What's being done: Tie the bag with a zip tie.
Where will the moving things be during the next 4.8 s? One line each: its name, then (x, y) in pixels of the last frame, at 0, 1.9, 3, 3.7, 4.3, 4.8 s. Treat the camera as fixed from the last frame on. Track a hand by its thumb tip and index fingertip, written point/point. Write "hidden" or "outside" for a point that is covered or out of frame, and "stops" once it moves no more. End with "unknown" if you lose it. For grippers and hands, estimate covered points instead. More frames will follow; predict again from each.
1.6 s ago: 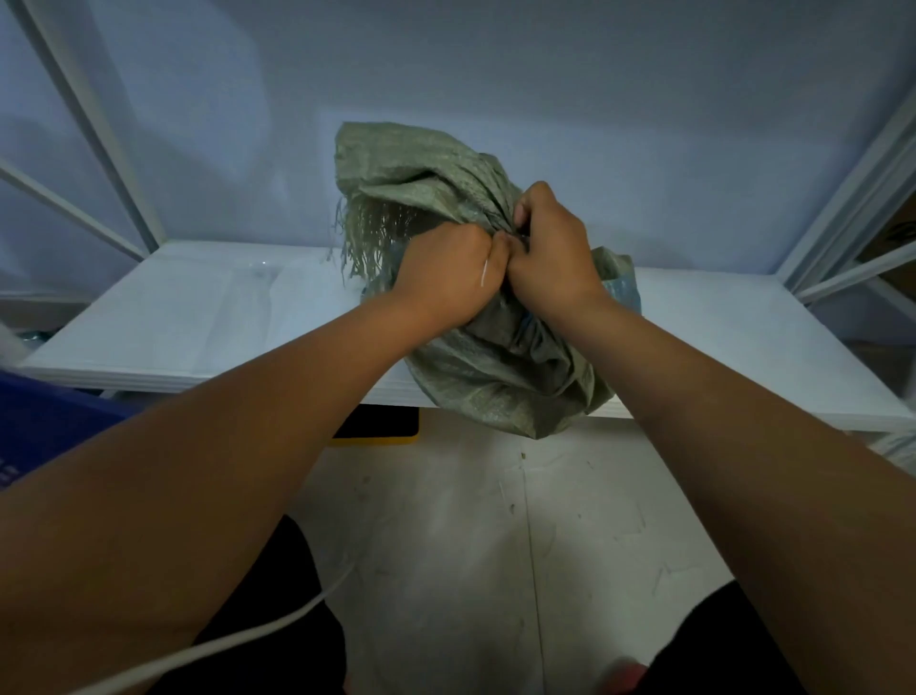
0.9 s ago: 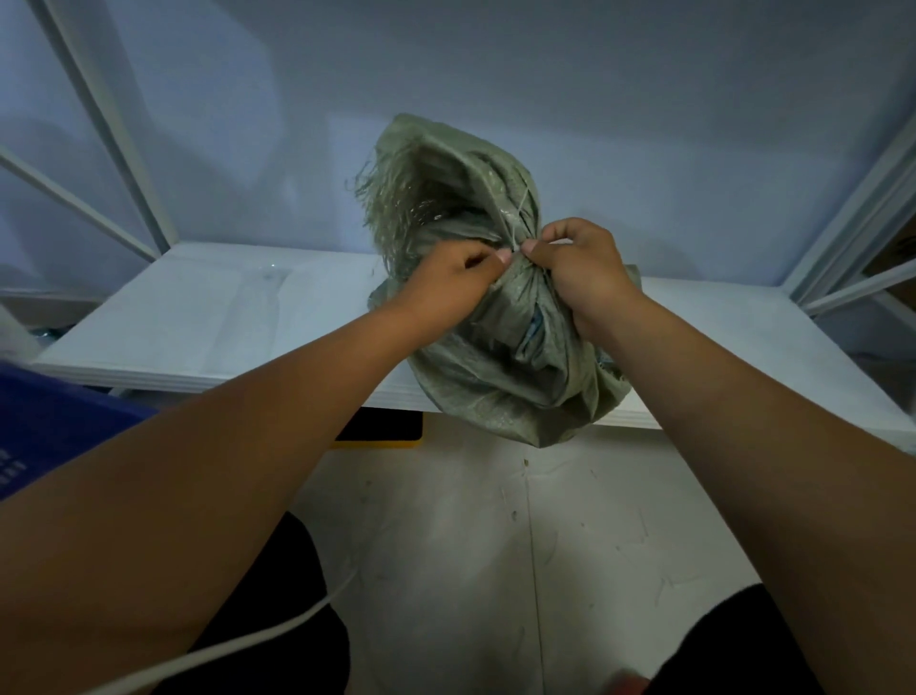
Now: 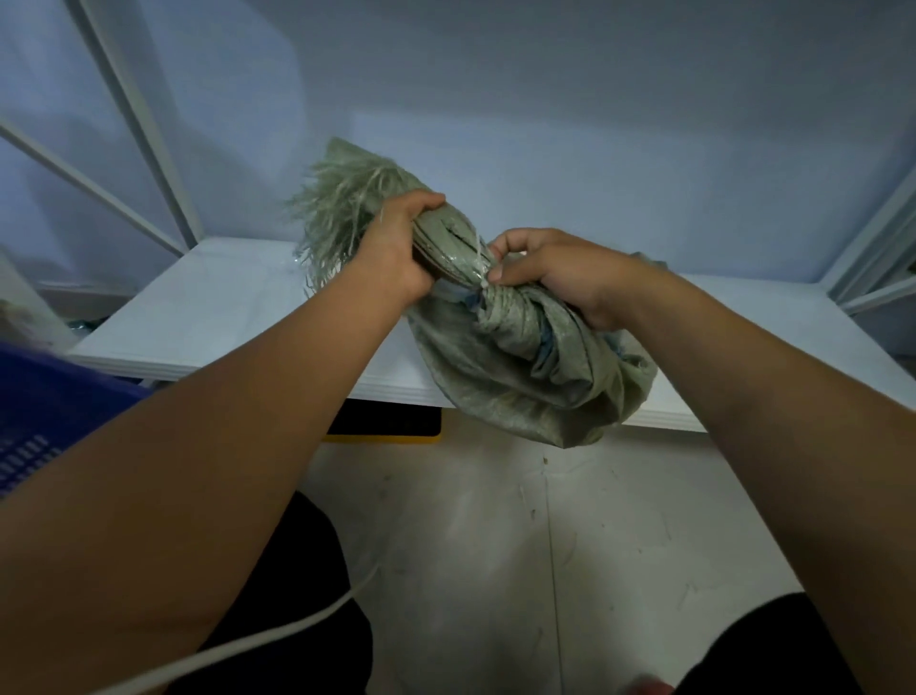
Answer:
green woven sack: (508, 330) (540, 331) (529, 351) (543, 341) stops
white zip tie: (482, 267) (555, 262) (545, 271) (545, 220) (578, 216) (564, 138)
left hand: (448, 211)/(444, 216) (374, 244)/(325, 168) (570, 304)/(533, 314) (554, 248)/(519, 275) (577, 263)/(558, 252) (541, 241)/(549, 240)
right hand: (488, 283)/(485, 274) (555, 263)/(575, 257) (570, 272)/(554, 271) (556, 223)/(556, 222) (567, 213)/(571, 238) (544, 200)/(541, 224)

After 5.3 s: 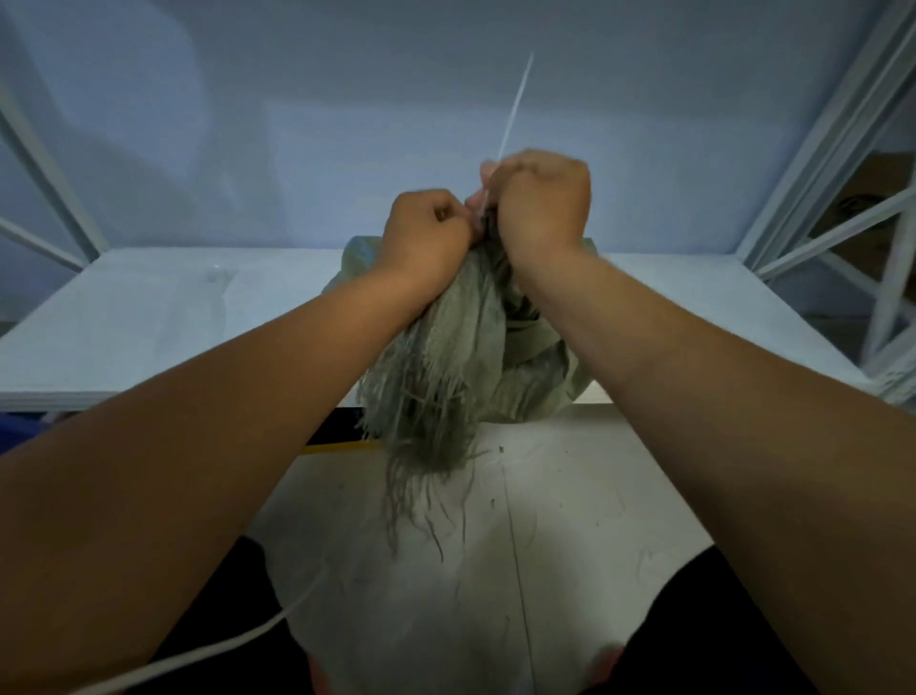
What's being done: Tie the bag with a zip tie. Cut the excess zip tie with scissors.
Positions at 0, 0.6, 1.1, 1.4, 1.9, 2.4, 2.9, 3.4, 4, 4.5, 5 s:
green woven sack: (475, 327) (464, 336) (470, 333) (475, 329) (476, 326) (484, 301) (503, 308) (515, 311) (508, 309) (504, 310) (493, 303)
white zip tie: (490, 189) (491, 207) (489, 206) (490, 205) (463, 198) (576, 240) (628, 283) (671, 320) (661, 322) (663, 326) hidden
black-handled scissors: hidden hidden hidden hidden hidden (703, 340) (703, 340) (710, 345) (704, 350) (701, 372) (698, 318)
left hand: (476, 230)/(481, 231) (471, 241)/(479, 242) (469, 236)/(484, 238) (478, 247)/(483, 246) (468, 220)/(461, 258) (564, 250)/(545, 278) (637, 295)/(607, 310) (636, 315)/(629, 325) (640, 316)/(627, 324) (640, 315)/(628, 321) (639, 278)/(614, 285)
right hand: (481, 186)/(477, 203) (492, 189)/(485, 200) (488, 183)/(483, 195) (492, 171)/(482, 185) (575, 193)/(556, 222) (627, 300)/(612, 311) (661, 330)/(654, 332) (660, 349)/(660, 346) (655, 361)/(665, 353) (659, 357)/(656, 357) (634, 328)/(647, 337)

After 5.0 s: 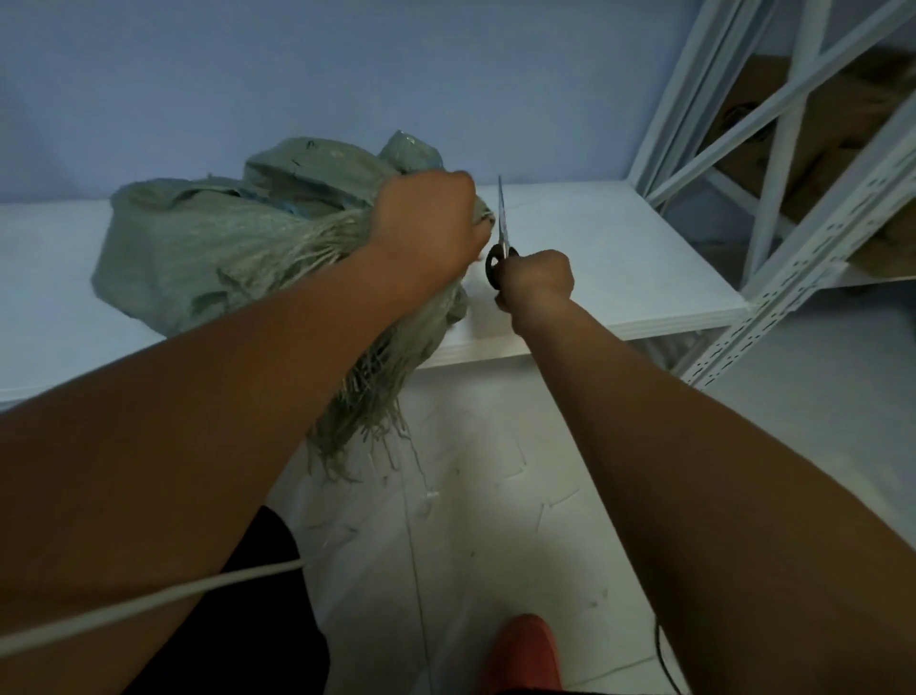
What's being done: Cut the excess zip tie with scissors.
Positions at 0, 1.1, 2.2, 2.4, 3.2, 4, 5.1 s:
green woven sack: (293, 251) (38, 344) (150, 350) (160, 349) (109, 336) (108, 341) (123, 348)
white zip tie: hidden outside (14, 121) (44, 151) outside hidden (70, 46)
left hand: (483, 204)/(453, 215) outside (16, 143)/(7, 92) (43, 178)/(51, 147) outside outside outside
right hand: (498, 270)/(510, 278) outside outside/(10, 137) outside/(18, 133) (24, 221)/(123, 202) outside/(103, 262) outside/(62, 229)

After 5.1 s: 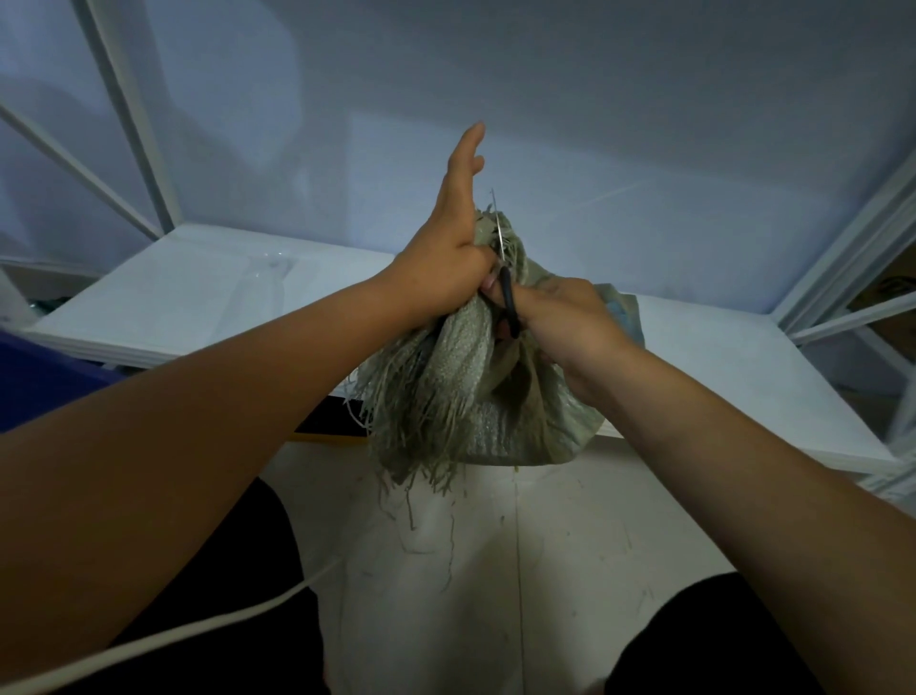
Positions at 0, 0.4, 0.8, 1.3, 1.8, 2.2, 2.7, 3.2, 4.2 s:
green woven sack: (494, 373) (493, 374) (493, 372) (494, 371) (486, 369) (479, 375) (484, 383) (496, 388) (494, 396)
white zip tie: (544, 225) (545, 220) hidden hidden hidden hidden hidden (565, 308) hidden
black-handled scissors: (505, 268) (501, 268) (500, 260) (500, 265) (566, 279) (575, 310) (540, 283) (536, 307) (559, 351)
left hand: (482, 259)/(480, 132) (480, 262)/(472, 131) (476, 259)/(452, 125) (479, 266)/(459, 134) (466, 278)/(475, 196) (465, 317)/(489, 295) (557, 332)/(522, 331) (532, 348)/(504, 349) (509, 401)/(497, 388)
right hand: (478, 269)/(507, 308) (476, 276)/(520, 307) (482, 259)/(502, 302) (482, 267)/(506, 306) (539, 282)/(567, 319) (561, 324)/(587, 346) (539, 301)/(556, 319) (516, 321)/(530, 344) (559, 349)/(575, 374)

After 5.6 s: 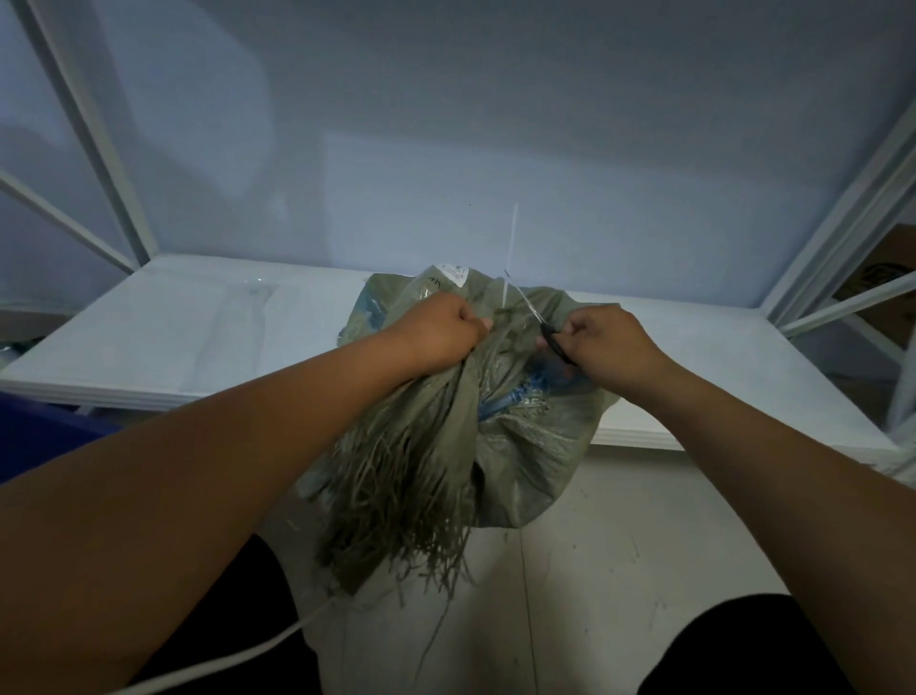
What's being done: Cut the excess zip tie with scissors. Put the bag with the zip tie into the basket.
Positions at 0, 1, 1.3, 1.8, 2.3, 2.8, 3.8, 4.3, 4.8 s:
green woven sack: (472, 401) (474, 403) (473, 401) (479, 395) (497, 366) (519, 332) (511, 331) (509, 348) (485, 381)
white zip tie: (507, 289) (507, 320) (514, 325) hidden hidden hidden hidden hidden (451, 288)
black-handled scissors: (542, 324) (532, 289) (542, 273) (641, 327) (676, 364) (716, 373) (702, 384) (694, 383) (667, 379)
left hand: (492, 318)/(479, 338) (505, 333)/(502, 351) (519, 342)/(512, 362) (533, 356)/(523, 354) (583, 323)/(574, 332) (618, 315)/(604, 327) (615, 314)/(615, 316) (580, 320)/(577, 268) (454, 351)/(432, 319)
right hand: (538, 338)/(570, 357) (517, 303)/(527, 316) (523, 305)/(550, 285) (629, 349)/(640, 350) (668, 376)/(687, 369) (704, 383)/(718, 399) (711, 395)/(716, 395) (662, 340)/(663, 346) (483, 303)/(469, 255)

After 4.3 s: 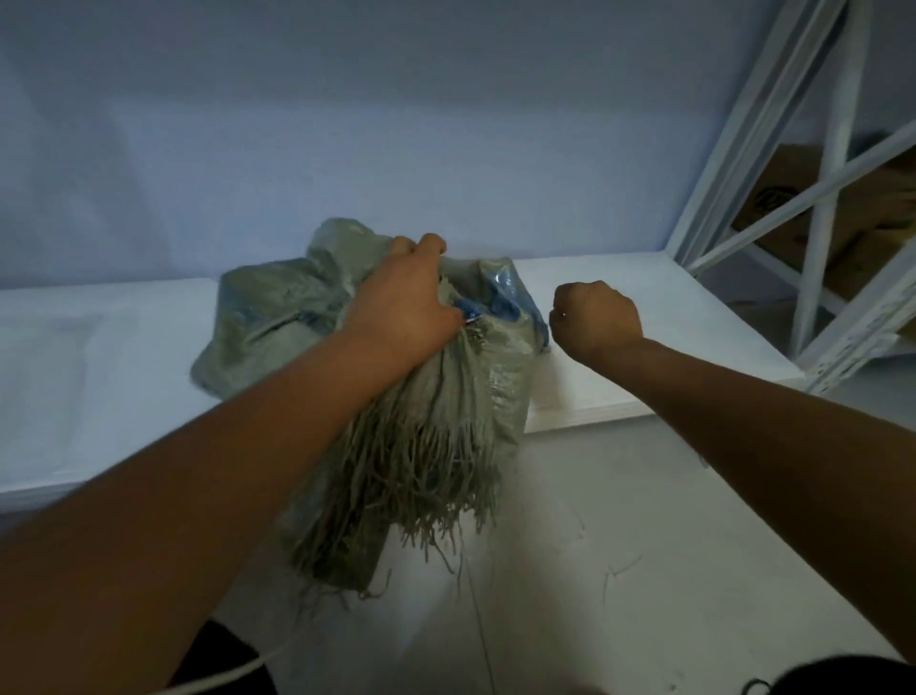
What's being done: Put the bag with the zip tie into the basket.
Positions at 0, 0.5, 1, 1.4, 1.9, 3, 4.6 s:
green woven sack: (379, 358) (331, 424) (290, 451) (294, 432) (322, 427) (332, 442) (352, 387)
white zip tie: hidden (254, 306) (149, 367) (132, 377) hidden hidden hidden
black-handled scissors: (593, 373) (457, 519) (457, 519) (457, 519) (457, 519) (457, 519) hidden
left hand: (460, 308)/(447, 243) (273, 395)/(235, 354) (39, 430)/(67, 421) (100, 438)/(42, 424) (72, 422)/(53, 394) (223, 414)/(242, 353) outside
right hand: (565, 311)/(567, 316) (306, 319)/(280, 252) (192, 399)/(166, 370) (271, 380)/(260, 338) (160, 362)/(148, 347) (205, 366)/(217, 373) (355, 258)/(358, 274)

